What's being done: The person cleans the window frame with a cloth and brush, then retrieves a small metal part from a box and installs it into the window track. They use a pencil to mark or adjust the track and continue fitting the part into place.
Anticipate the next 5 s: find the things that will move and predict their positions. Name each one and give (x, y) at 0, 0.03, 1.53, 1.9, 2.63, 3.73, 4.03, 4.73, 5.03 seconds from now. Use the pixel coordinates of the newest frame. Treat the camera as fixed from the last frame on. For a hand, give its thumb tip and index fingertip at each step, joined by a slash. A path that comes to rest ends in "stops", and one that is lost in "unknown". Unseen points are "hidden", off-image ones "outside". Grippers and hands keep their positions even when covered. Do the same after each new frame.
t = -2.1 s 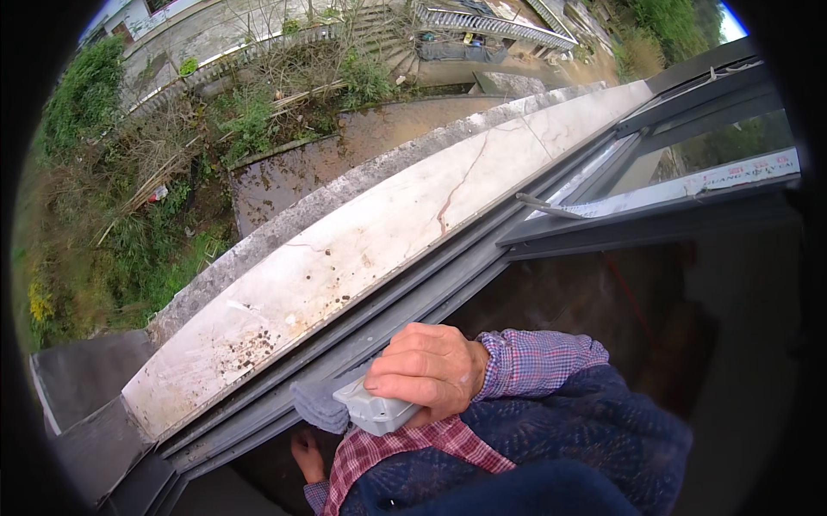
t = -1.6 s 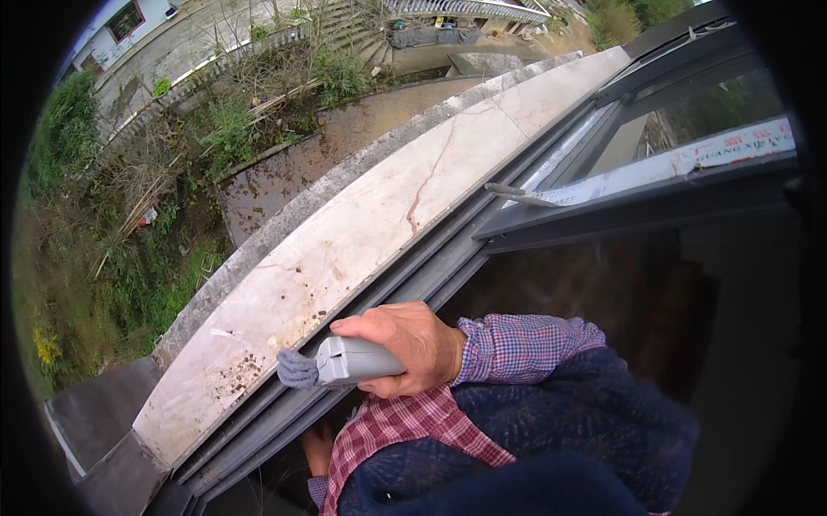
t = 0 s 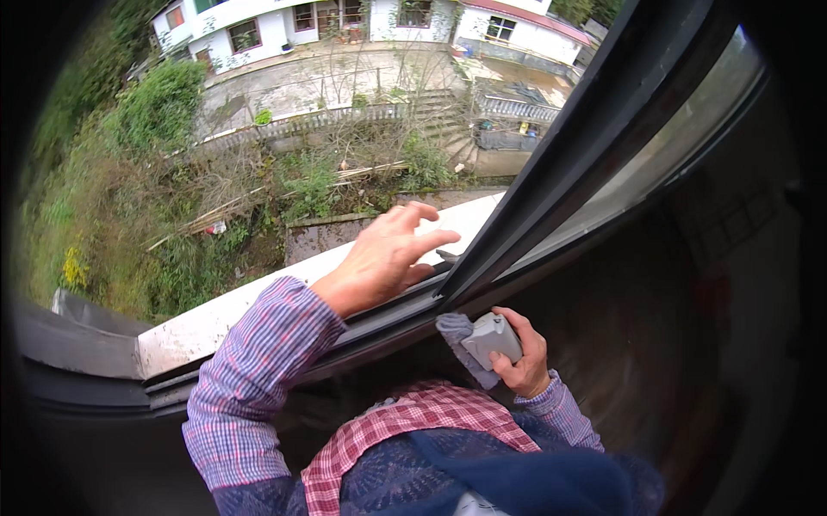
gray cleaning tool with cloth pad: (482, 343) (489, 343) (535, 362) (532, 360) (528, 350) (529, 354) (530, 351) (430, 319) (404, 304)
strip of printed protective film: (447, 257) (447, 257) (504, 211) (502, 203) (507, 221) (495, 93) (445, 115) (345, 173) (337, 216)
left hand: (421, 265)/(447, 239) (430, 267)/(456, 243) (532, 209)/(524, 229) (507, 64)/(508, 79) (537, 198)/(512, 239) (499, 39)/(490, 63) unknown
right hand: (490, 355)/(494, 311) (498, 353)/(503, 310) (539, 368)/(565, 335) (536, 369)/(560, 337) (533, 357)/(555, 321) (534, 360)/(558, 330) (533, 358)/(557, 330) (446, 338)/(443, 286) (414, 322)/(419, 271)

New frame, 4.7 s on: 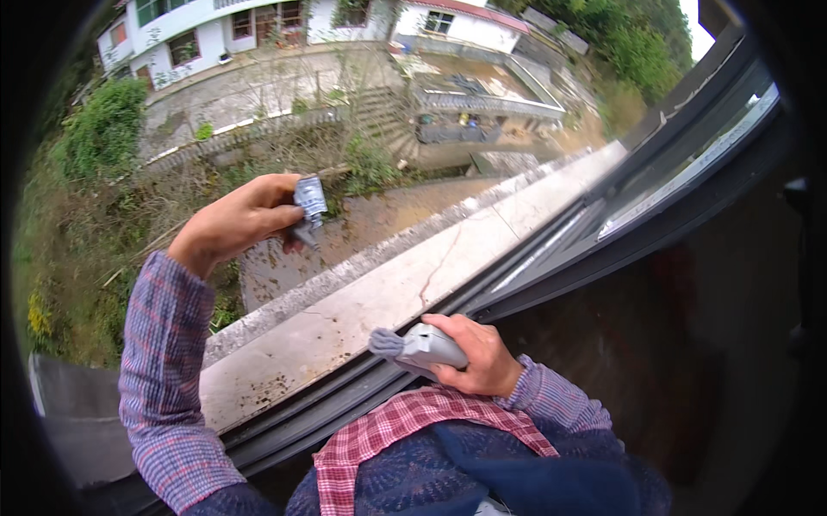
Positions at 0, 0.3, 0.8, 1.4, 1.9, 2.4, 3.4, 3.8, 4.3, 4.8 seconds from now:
gray cleaning tool with cloth pad: (419, 347) (388, 333) (386, 335) (383, 333) (381, 330) (384, 330) (387, 328) (391, 328) stops
strip of printed protective film: (310, 206) (304, 251) (335, 268) (329, 261) (312, 280) (300, 277) (277, 242) (256, 251) (250, 254) (237, 251)
left hand: (304, 213)/(311, 214) (302, 251)/(301, 254) (329, 248)/(319, 266) (335, 281)/(317, 279) (312, 279)/(298, 264) (307, 280)/(311, 274) (285, 247)/(291, 239) (262, 225)/(281, 239) (257, 240)/(257, 239) (247, 236)/(251, 241)
right hand: (436, 362)/(428, 314) (400, 348)/(397, 298) (398, 354)/(397, 300) (396, 354)/(394, 300) (393, 351)/(393, 297) (393, 347)/(395, 297) (399, 343)/(398, 297) (401, 341)/(400, 297) stops

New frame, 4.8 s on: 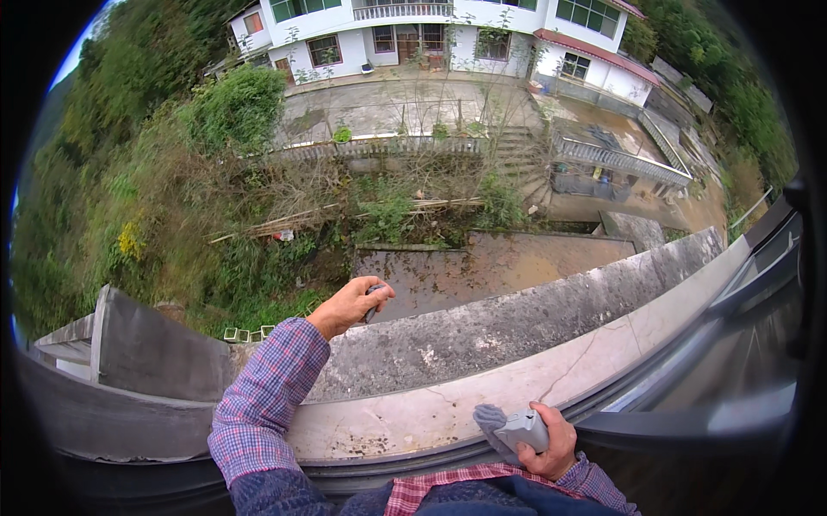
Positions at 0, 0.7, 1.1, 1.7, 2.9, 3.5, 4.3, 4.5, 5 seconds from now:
gray cleaning tool with cloth pad: (514, 430) (513, 430) (514, 431) (514, 431) (515, 431) (517, 430) (529, 434) (505, 454) (512, 494)
strip of printed protective film: (373, 301) (381, 321) (393, 313) (410, 331) hidden hidden hidden hidden hidden
left hand: (388, 291)/(390, 295) (384, 314)/(389, 310) (395, 305)/(395, 303) (404, 334)/(423, 325) (257, 310)/(256, 301) (308, 323)/(307, 309) (287, 383)/(296, 359) (271, 479)/(267, 464) outside

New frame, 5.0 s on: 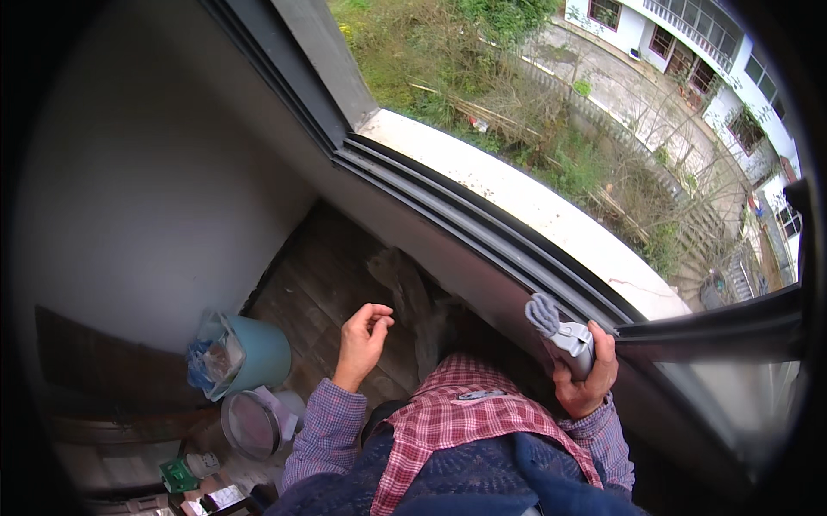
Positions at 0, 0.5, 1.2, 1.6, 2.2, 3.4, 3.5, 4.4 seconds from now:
gray cleaning tool with cloth pad: (563, 335) (570, 335) (454, 381) (423, 406) outside outside outside hidden
brown fiber hand brush: hidden hidden outside outside outside (401, 473) (405, 464) (516, 151)
left hand: (383, 319)/(387, 312) (405, 353)/(408, 346) (394, 435)/(394, 441) (436, 489)/(431, 483) outside (408, 484)/(389, 479) (416, 472)/(398, 466) (320, 258)/(321, 245)
right hand: (561, 355)/(594, 322) (572, 357)/(595, 331) (470, 359)/(460, 320) (454, 372)/(414, 358) (382, 504)/(370, 491) (396, 462)/(393, 448) (404, 448)/(400, 433) (522, 184)/(522, 137)

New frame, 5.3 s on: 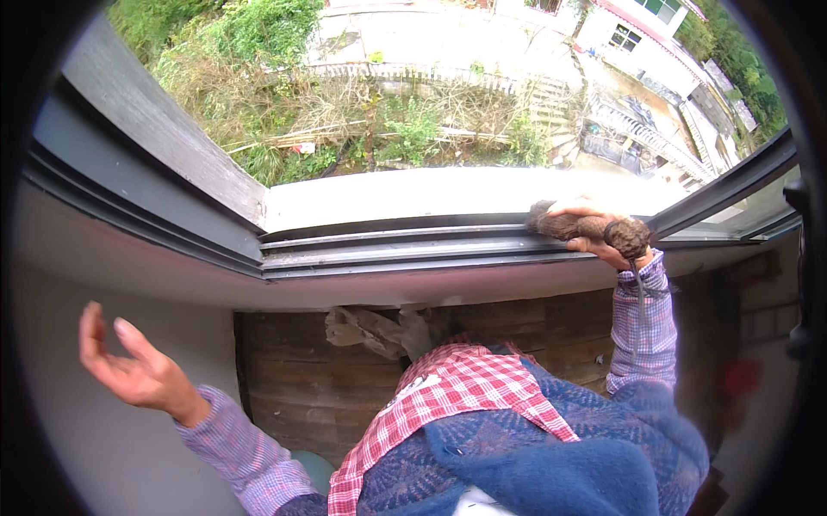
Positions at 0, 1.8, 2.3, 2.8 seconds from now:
brown fiber hand brush: (584, 228) (529, 207) (386, 190) (603, 218)
right hand: (562, 249)/(552, 220) (547, 206)/(541, 184) (398, 186)/(393, 168) (618, 213)/(613, 194)

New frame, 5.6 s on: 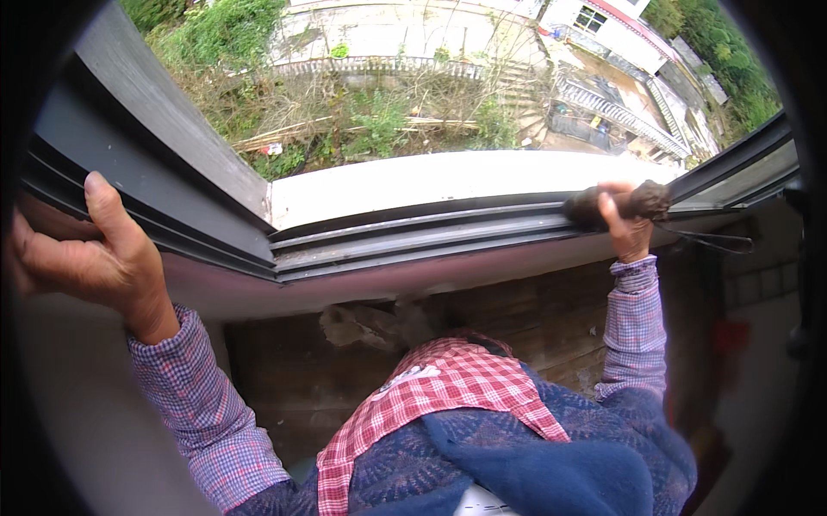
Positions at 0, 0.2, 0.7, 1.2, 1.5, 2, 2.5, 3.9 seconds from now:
brown fiber hand brush: (618, 205) (503, 219) (517, 225) (442, 212) (331, 221) (336, 198) (309, 196) (364, 117)
right hand: (588, 192)/(591, 182) (484, 217)/(483, 204) (470, 227)/(470, 216) (381, 227)/(381, 205) (307, 246)/(304, 220) (310, 215)/(310, 197) (293, 211)/(289, 195) (355, 124)/(350, 103)

